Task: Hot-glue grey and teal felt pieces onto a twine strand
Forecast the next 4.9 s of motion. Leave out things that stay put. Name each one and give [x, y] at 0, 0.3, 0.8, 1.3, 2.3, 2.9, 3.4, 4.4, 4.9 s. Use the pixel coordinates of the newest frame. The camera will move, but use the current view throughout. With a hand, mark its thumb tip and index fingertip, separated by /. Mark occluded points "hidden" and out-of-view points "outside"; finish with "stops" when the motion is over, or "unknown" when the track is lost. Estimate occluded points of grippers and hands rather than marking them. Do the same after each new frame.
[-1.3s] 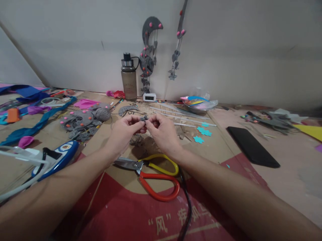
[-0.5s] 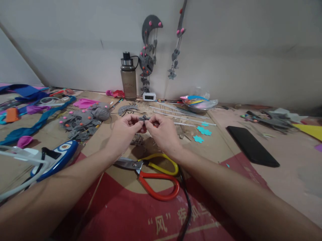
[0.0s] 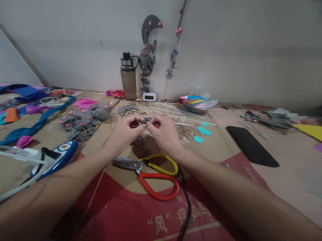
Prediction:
small grey felt piece on twine: [143, 122] [144, 125] [141, 124] [143, 122] [145, 127] [141, 123] [140, 121] [113, 103] [111, 100]
scissors with red and yellow handles: [146, 171] [146, 171] [146, 171] [146, 171] [146, 171] [146, 171] [146, 171] [142, 170] [141, 154]
left hand: [147, 125]/[146, 125] [146, 127]/[143, 128] [142, 124]/[140, 125] [144, 124]/[142, 127] [146, 131]/[144, 132] [142, 124]/[140, 127] [139, 121]/[138, 124] [113, 106]/[113, 106] [113, 102]/[110, 105]
right hand: [149, 123]/[151, 128] [147, 126]/[149, 130] [146, 126]/[146, 130] [146, 124]/[149, 131] [147, 130]/[148, 131] [146, 128]/[143, 132] [146, 127]/[145, 132] [152, 171]/[149, 163] [148, 159]/[135, 145]

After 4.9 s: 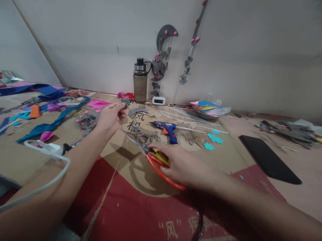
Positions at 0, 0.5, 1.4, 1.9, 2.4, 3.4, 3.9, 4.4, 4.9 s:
small grey felt piece on twine: [125, 102] [136, 106] [139, 110] [139, 109] [138, 110] [141, 111] [141, 112] [135, 107] [136, 106]
scissors with red and yellow handles: [152, 156] [166, 134] [166, 136] [166, 137] [166, 137] [164, 137] [164, 137] [156, 166] [151, 173]
left hand: [127, 104]/[125, 107] [134, 109]/[133, 109] [137, 110]/[139, 112] [137, 109]/[138, 112] [137, 109]/[137, 112] [140, 111]/[140, 115] [140, 111]/[140, 115] [133, 107]/[132, 109] [135, 109]/[132, 108]
right hand: [160, 161]/[147, 147] [163, 141]/[160, 134] [164, 141]/[167, 146] [165, 141]/[168, 151] [164, 142]/[168, 150] [163, 140]/[169, 154] [162, 141]/[171, 154] [162, 170]/[154, 164] [164, 136]/[166, 140]

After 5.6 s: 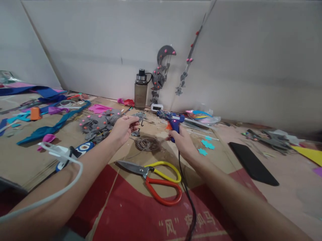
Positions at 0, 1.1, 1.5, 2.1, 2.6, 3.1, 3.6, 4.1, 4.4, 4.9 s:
blue hot glue gun: [173, 120] [169, 123] [168, 124] [166, 126] [167, 127] stops
left hand: [140, 118]/[137, 120] [144, 122]/[139, 121] stops
right hand: [169, 131]/[169, 129] [165, 137]/[162, 135] unknown

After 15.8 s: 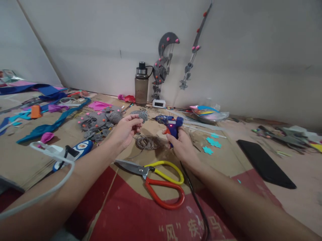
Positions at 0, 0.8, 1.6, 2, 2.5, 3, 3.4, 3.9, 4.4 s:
small grey felt piece on twine: [143, 116] [151, 122] [160, 126] [158, 127] [144, 117] [140, 113] [136, 114] [142, 123] [147, 130]
scissors with red and yellow handles: [151, 176] [151, 176] [151, 176] [151, 176] [151, 176] [154, 169] [177, 151] [180, 152] [179, 154]
blue hot glue gun: [172, 125] [175, 133] hidden hidden [179, 145] stops
left hand: [144, 121]/[139, 118] [151, 124]/[147, 120] [159, 125]/[157, 131] [157, 128]/[152, 130] [146, 118]/[140, 118] [139, 113]/[135, 112] [134, 113]/[130, 113] [142, 122]/[137, 123] [147, 130]/[142, 128]
right hand: [169, 133]/[167, 131] [169, 130]/[169, 121] [164, 130]/[163, 135] [165, 130]/[163, 130] [161, 164]/[159, 160] [163, 181]/[153, 160] [178, 166]/[172, 137] [180, 157]/[175, 141] [179, 158]/[173, 143]

